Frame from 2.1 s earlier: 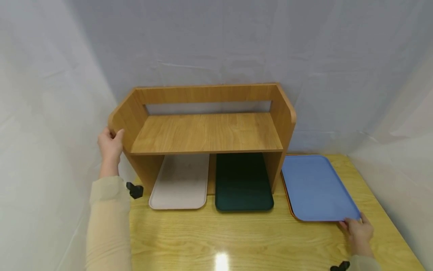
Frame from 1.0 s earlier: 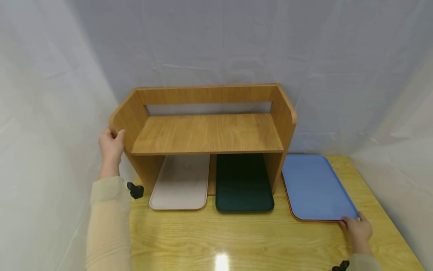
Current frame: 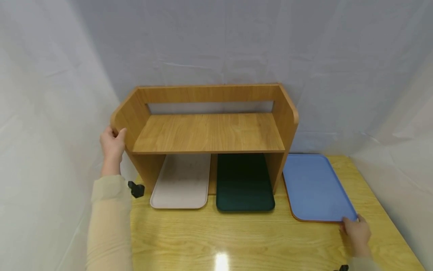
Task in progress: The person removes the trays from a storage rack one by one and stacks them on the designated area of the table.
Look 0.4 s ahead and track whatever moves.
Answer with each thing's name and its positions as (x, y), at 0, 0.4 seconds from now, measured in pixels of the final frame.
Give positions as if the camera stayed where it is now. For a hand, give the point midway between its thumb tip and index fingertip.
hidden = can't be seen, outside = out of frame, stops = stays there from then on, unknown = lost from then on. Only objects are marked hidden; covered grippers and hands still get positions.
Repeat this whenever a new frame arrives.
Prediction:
right hand: (342, 213) (333, 210)

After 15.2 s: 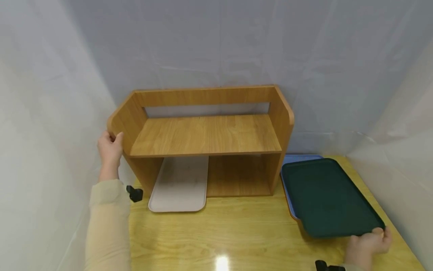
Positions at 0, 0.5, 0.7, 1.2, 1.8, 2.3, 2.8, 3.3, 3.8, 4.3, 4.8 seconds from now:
dark green tray: hidden (327, 200) (326, 200) (323, 195) (320, 190) (319, 190) (319, 188) stops

